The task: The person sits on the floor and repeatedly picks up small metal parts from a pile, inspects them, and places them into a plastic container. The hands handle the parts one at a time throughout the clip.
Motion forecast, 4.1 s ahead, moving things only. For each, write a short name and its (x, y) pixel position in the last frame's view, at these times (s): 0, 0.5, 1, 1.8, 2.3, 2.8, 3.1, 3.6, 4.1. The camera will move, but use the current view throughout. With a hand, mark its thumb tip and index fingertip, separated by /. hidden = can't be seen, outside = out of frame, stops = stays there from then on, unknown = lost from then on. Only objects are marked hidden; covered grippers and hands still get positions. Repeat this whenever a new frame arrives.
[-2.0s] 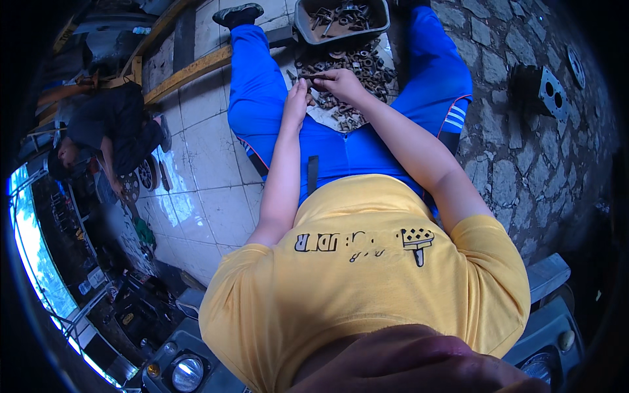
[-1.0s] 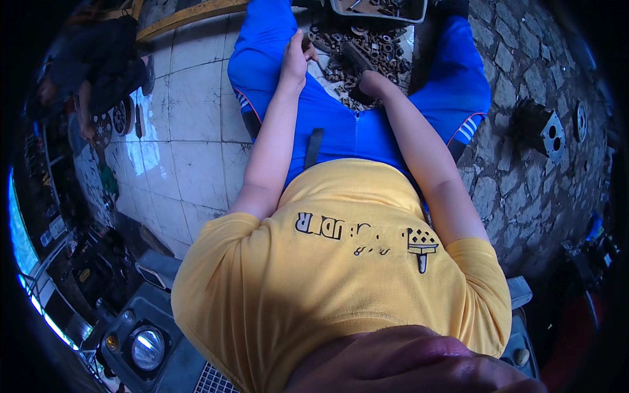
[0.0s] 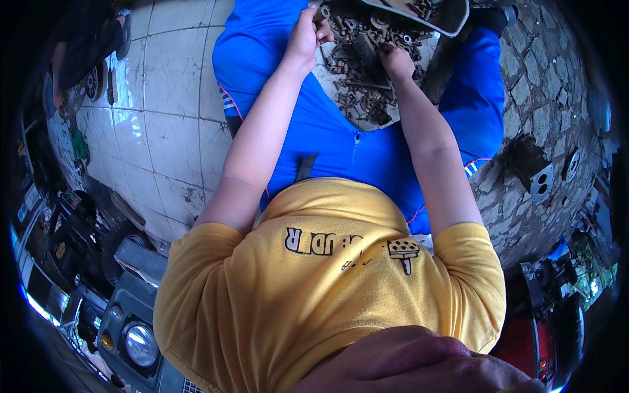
cylindrical metal bushing: (322, 13) (328, 16) (336, 21) (335, 22) (345, 26) (355, 40) (353, 42) (345, 41) (340, 41)
small rusty bolt: hidden hidden hidden (383, 22) (391, 35) (367, 48) (365, 50) (354, 50) (353, 46)
left hand: (312, 7)/(324, 23) (317, 9)/(329, 26) (327, 13)/(336, 33) (328, 14)/(336, 30) (340, 16)/(347, 32) (353, 27)/(361, 37) (351, 27)/(357, 38) (346, 31)/(340, 44) (338, 32)/(330, 45)
right hand: (380, 52)/(384, 45) (398, 53)/(406, 50) (380, 42)/(383, 36) (385, 20)/(388, 21) (393, 37)/(400, 40) (367, 52)/(374, 48) (367, 55)/(373, 47) (356, 56)/(360, 52) (352, 54)/(356, 47)

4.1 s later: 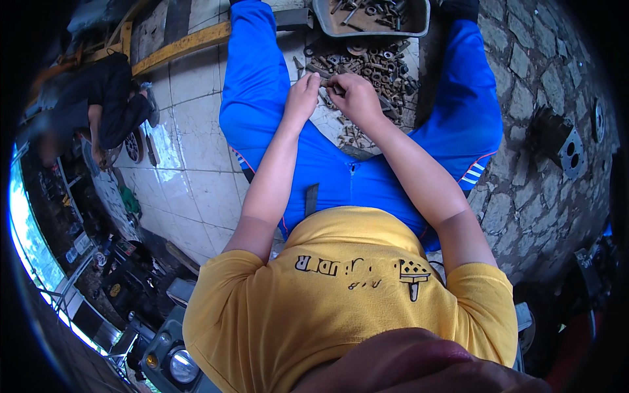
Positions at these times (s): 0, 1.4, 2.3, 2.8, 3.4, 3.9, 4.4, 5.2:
cylindrical metal bushing: (322, 82) (296, 68) (282, 65) (289, 63) (297, 66) (319, 74) (332, 78) (299, 66)
small rusty bolt: hidden hidden hidden hidden (405, 88) (347, 80) (341, 81) (361, 75)
left hand: (317, 74)/(317, 87) (287, 61)/(299, 71) (271, 63)/(285, 71) (275, 63)/(290, 71) (287, 62)/(301, 72) (314, 65)/(323, 78) (325, 69)/(334, 78) (291, 60)/(305, 68)
right hand: (331, 91)/(333, 83) (371, 82)/(372, 79) (424, 83)/(425, 83) (414, 95)/(418, 99) (398, 89)/(408, 94) (346, 82)/(353, 78) (344, 89)/(350, 78) (361, 77)/(369, 73)

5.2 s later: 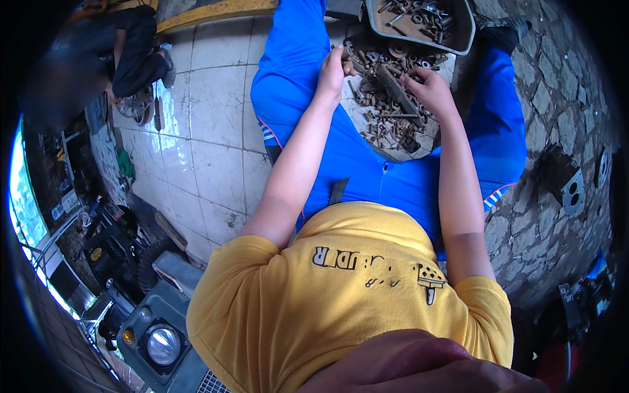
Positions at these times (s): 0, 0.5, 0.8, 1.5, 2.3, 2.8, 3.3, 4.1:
cylindrical metal bushing: (345, 54) (343, 52) (366, 62) (372, 66) (372, 60) (364, 57) (360, 58) (349, 50)
brown sandpaper piece: hidden hidden (392, 64) (382, 67) (383, 54) (371, 51) (369, 51) (389, 57)
left hand: (340, 46)/(350, 58) (335, 45)/(348, 58) (360, 53)/(370, 63) (372, 60)/(378, 65) (374, 58)/(378, 63) (366, 55)/(371, 54) (364, 56)/(369, 55) (355, 47)/(355, 47)
right hand: (404, 80)/(410, 78) (417, 80)/(425, 76) (395, 68)/(396, 46) (381, 70)/(382, 61) (390, 58)/(385, 49) (377, 65)/(376, 53) (378, 68)/(375, 56) (401, 56)/(394, 46)

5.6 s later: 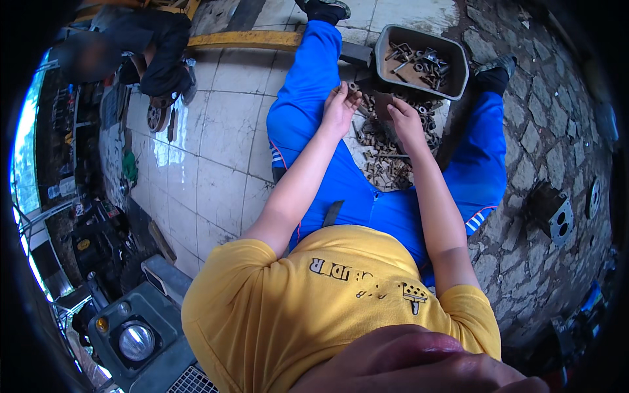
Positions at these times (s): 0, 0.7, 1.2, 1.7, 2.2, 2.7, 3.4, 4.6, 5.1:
cylindrical metal bushing: (353, 87) (368, 91) (364, 95) (367, 95) (366, 94) (361, 95) (369, 98) stops
brown sandpaper piece: (385, 105) (379, 101) (381, 95) (376, 89) (378, 93) (374, 95) (373, 90) (383, 97) (386, 105)
left hand: (343, 85)/(346, 89) (372, 98)/(365, 87) (373, 99)/(368, 90) (373, 99)/(369, 92) (373, 99)/(367, 92) (368, 95)/(366, 90) (373, 97)/(375, 95) stops

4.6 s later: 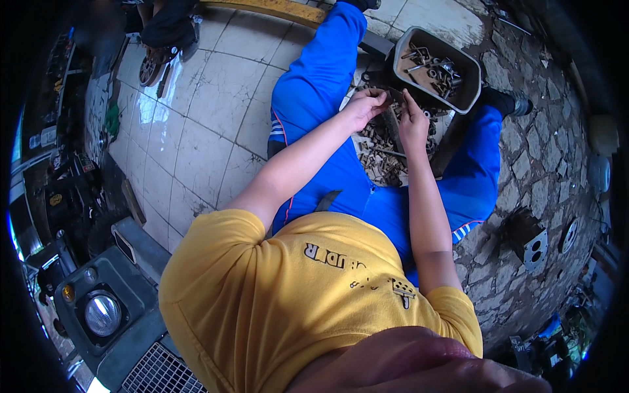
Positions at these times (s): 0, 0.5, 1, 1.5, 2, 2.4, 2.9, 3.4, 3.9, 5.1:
cylindrical metal bushing: (380, 95) (381, 94) (376, 93) (370, 91) (347, 64) (372, 76) (381, 88) (371, 90) (371, 88) (379, 93)
brown sandpaper piece: (396, 96) (397, 105) (383, 119) (404, 93) (400, 105) (396, 98) (397, 99) (386, 86) (384, 90) (391, 93)
left hand: (385, 94)/(384, 93) (383, 95)/(381, 91) (382, 94)/(379, 91) (378, 92)/(376, 90) (341, 60)/(353, 61) (365, 70)/(372, 67) (387, 92)/(382, 82) (382, 96)/(378, 88) (380, 90)/(377, 83) (389, 100)/(385, 90)
right hand: (402, 104)/(403, 91) (403, 107)/(402, 97) (397, 116)/(393, 105) (403, 102)/(402, 92) (405, 109)/(403, 101) (403, 102)/(397, 92) (406, 103)/(406, 87) (394, 103)/(393, 87) (391, 105)/(389, 91) (394, 106)/(395, 93)

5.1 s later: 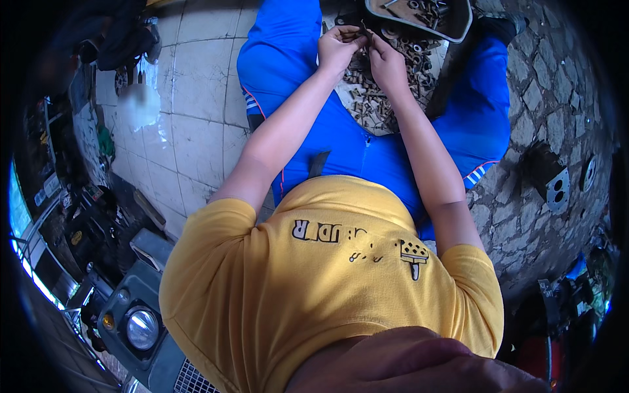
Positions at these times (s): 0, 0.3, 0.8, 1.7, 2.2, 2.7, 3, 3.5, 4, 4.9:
cylindrical metal bushing: (354, 35) (354, 37) (347, 28) (383, 3) outside outside outside outside outside outside
brown sandpaper piece: (367, 32) (369, 35) (392, 34) (408, 11) (425, 42) (538, 95) (552, 20) outside outside outside
left hand: (367, 41)/(360, 31) (365, 39)/(358, 31) (344, 26)/(344, 21) outside outside outside outside outside outside outside
right hand: (373, 46)/(371, 31) (371, 48)/(369, 32) (401, 45)/(397, 26) (419, 43)/(420, 15) (437, 42)/(444, 30) (556, 100)/(554, 83) unknown

